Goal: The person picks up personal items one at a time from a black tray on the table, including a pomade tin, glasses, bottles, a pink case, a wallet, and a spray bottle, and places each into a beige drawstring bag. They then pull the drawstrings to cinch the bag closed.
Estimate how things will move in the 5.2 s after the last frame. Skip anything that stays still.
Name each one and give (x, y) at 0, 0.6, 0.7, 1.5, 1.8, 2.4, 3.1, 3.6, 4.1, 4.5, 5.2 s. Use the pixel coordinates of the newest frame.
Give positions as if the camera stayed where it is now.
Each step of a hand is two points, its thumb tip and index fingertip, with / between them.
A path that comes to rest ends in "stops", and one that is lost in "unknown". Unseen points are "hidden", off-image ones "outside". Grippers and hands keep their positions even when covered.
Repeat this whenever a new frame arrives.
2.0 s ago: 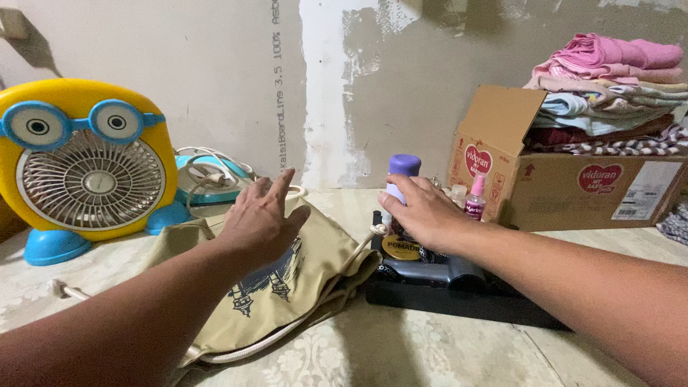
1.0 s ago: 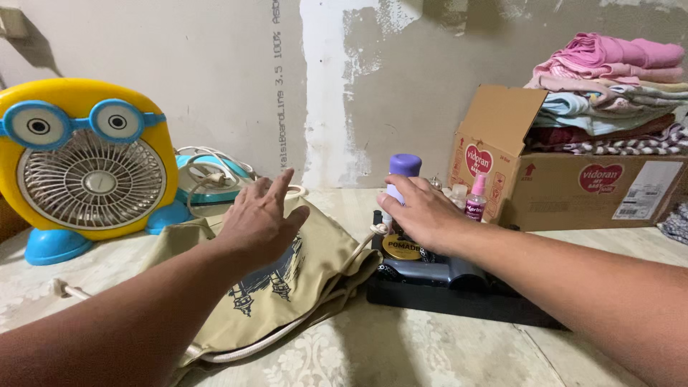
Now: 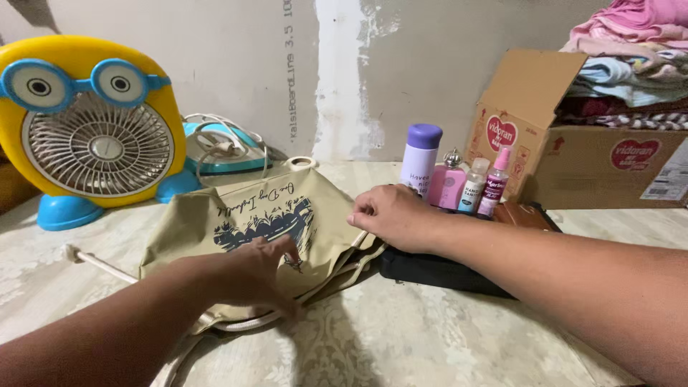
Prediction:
beige drawstring bag: (258, 242) (266, 251) (267, 247) (249, 228) (246, 228) (240, 234) (250, 226) (247, 227) (241, 224) (244, 231) (270, 225)
left hand: (299, 320)/(295, 264) (267, 218)/(266, 212) (254, 214)/(251, 213) (198, 173)/(181, 188) (205, 167)/(183, 170) (216, 171)/(215, 198) (219, 190)/(211, 183) (205, 168)/(187, 184) (188, 169)/(173, 185) (219, 199)/(204, 177) (288, 211)/(280, 174)
right hand: (350, 219)/(360, 221) (332, 229)/(322, 189) (338, 218)/(331, 178) (315, 177)/(318, 180) (317, 173)/(320, 182) (304, 198)/(309, 199) (312, 185)/(320, 192) (267, 256)/(279, 252) (280, 243)/(285, 230) (287, 213)/(299, 205) (360, 187)/(359, 196)

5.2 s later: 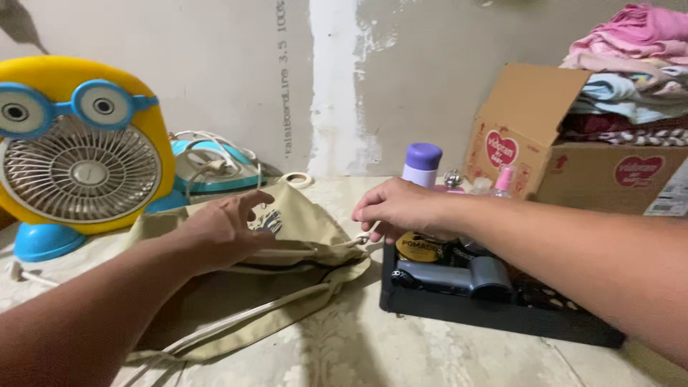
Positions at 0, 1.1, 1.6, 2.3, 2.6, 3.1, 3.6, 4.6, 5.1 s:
gray handheld fan with lanyard: (457, 277) (481, 279) (493, 274) (490, 239) (480, 222) (421, 159) (358, 174) (371, 200) (350, 204)
left hand: (276, 241)/(269, 198) (427, 292)/(417, 277) (436, 241)/(424, 245) (455, 218)/(440, 220) (455, 255)/(436, 216) (432, 171)/(402, 183) (368, 162)/(364, 180) (382, 190)/(373, 203) (338, 189)/(352, 212)
right hand: (357, 214)/(355, 223) (517, 310)/(490, 265) (521, 290)/(494, 260) (504, 204)/(492, 213) (485, 179)/(471, 201) (447, 201)/(425, 219) (416, 250)/(417, 244) (376, 196)/(371, 199) (358, 168)/(344, 193)

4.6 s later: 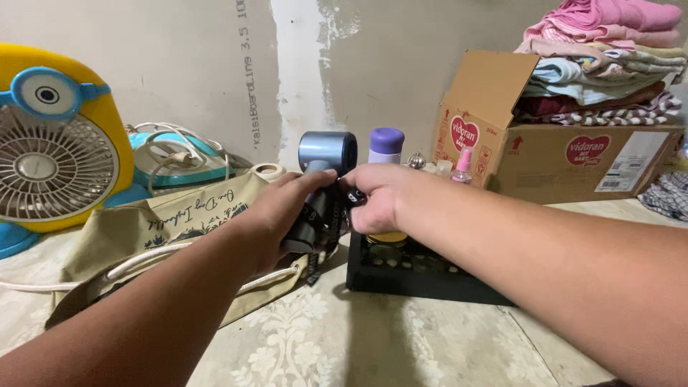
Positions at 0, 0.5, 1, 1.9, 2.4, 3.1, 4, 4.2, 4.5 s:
beige drawstring bag: (183, 247) (183, 247) (183, 247) (180, 266) (177, 256) (186, 250) (179, 253) (180, 250) (184, 246)
gray handheld fan with lanyard: (319, 185) (297, 188) (293, 197) (245, 246) (225, 280) hidden hidden hidden hidden
left hand: (328, 174)/(323, 188) (286, 175)/(303, 199) (266, 169)/(272, 203) (162, 217)/(155, 210) (169, 202)/(172, 199) (181, 213)/(177, 222) (181, 227)/(183, 231) (182, 225)/(185, 231) (183, 203)/(170, 217)
right hand: (331, 183)/(327, 186) (306, 154)/(293, 179) (290, 173)/(284, 185) (239, 225)/(230, 234) (222, 247)/(217, 254) (235, 210)/(228, 214) (211, 211)/(205, 218) (212, 212)/(206, 220) (225, 220)/(224, 230)

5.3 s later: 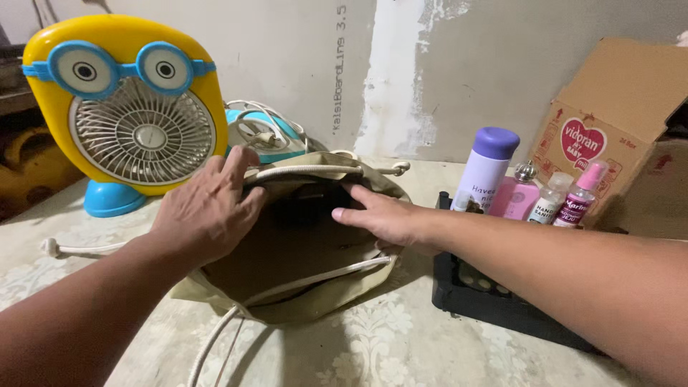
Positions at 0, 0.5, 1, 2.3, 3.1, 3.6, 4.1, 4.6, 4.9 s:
beige drawstring bag: (296, 236) (297, 250) (310, 255) stops
black-framed glasses: hidden hidden hidden (532, 296) (511, 294) (514, 262) (500, 237) (433, 241) (404, 236)
left hand: (260, 194)/(248, 166) (274, 205)/(256, 193) (356, 205)/(340, 178) (468, 261)/(471, 264) (494, 279)/(470, 273) (485, 247)/(483, 246) (443, 210)/(443, 213) (355, 227)/(358, 216) (284, 306)/(301, 260)
right hand: (334, 212)/(354, 186) (366, 216)/(360, 210) (439, 198)/(436, 211) (555, 308)/(546, 279) (534, 313)/(530, 290) (547, 296)/(545, 282) (521, 256)/(508, 248) (450, 255)/(442, 255) (418, 251)/(418, 255)

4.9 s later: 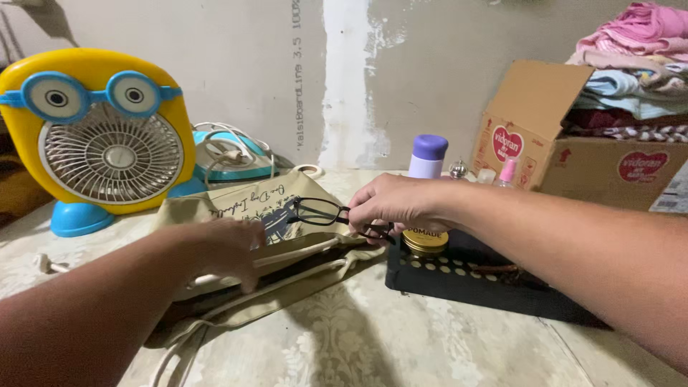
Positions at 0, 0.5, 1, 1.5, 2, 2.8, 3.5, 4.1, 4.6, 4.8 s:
beige drawstring bag: (263, 258) (244, 248) (237, 245) (239, 241) (244, 241) (242, 247) (254, 246) (251, 254) stops
black-framed glasses: (340, 216) (292, 238) (270, 259) (257, 251) hidden hidden hidden hidden hidden hidden
left hand: (247, 288)/(261, 251) (212, 214)/(212, 208) (222, 205)/(224, 203) (223, 188)/(229, 193) (220, 195)/(231, 202) (216, 201)/(230, 207) (215, 206)/(224, 206) (204, 212)/(207, 213) (189, 207)/(187, 197) (221, 224)/(213, 212)
right hand: (351, 227)/(352, 231) (306, 247)/(313, 251) (249, 252)/(259, 260) (240, 232)/(236, 236) (195, 240)/(190, 231) (206, 242)/(201, 236) (233, 237)/(229, 238) (307, 231)/(306, 227) (346, 243)/(343, 228) (351, 245)/(345, 239)

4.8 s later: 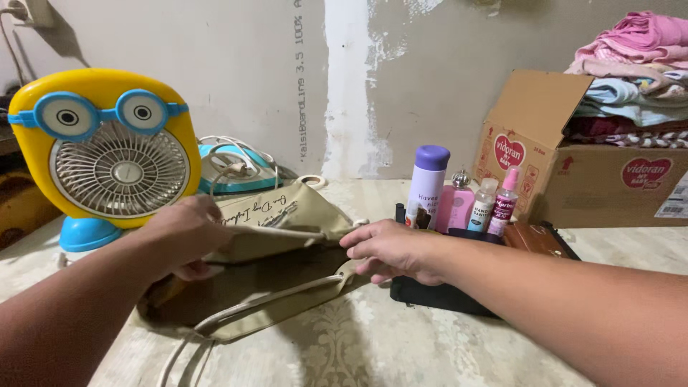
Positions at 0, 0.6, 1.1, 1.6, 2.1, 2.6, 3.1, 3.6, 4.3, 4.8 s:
beige drawstring bag: (253, 263) (264, 252) (264, 252) (264, 252) (264, 252) (264, 252) (264, 252) (264, 252) (264, 252) (256, 265)
key with beaded keychain: hidden (531, 291) (531, 291) (526, 285) (520, 283) (480, 191) (436, 211) (413, 213) (359, 222) (333, 228)
left hand: (226, 234)/(219, 222) (380, 230)/(381, 227) (442, 232)/(442, 232) (455, 237)/(455, 244) (462, 256)/(461, 250) (471, 234)/(469, 230) (423, 185)/(415, 188) (412, 200)/(411, 198) (303, 268)/(297, 247) (254, 233)/(246, 223)
right hand: (351, 254)/(345, 248) (442, 240)/(433, 239) (509, 250)/(502, 250) (534, 292)/(532, 285) (517, 273)/(515, 273) (481, 168)/(465, 177) (446, 202)/(436, 199) (415, 191)/(402, 196) (363, 209)/(361, 213) (338, 219)/(337, 221)

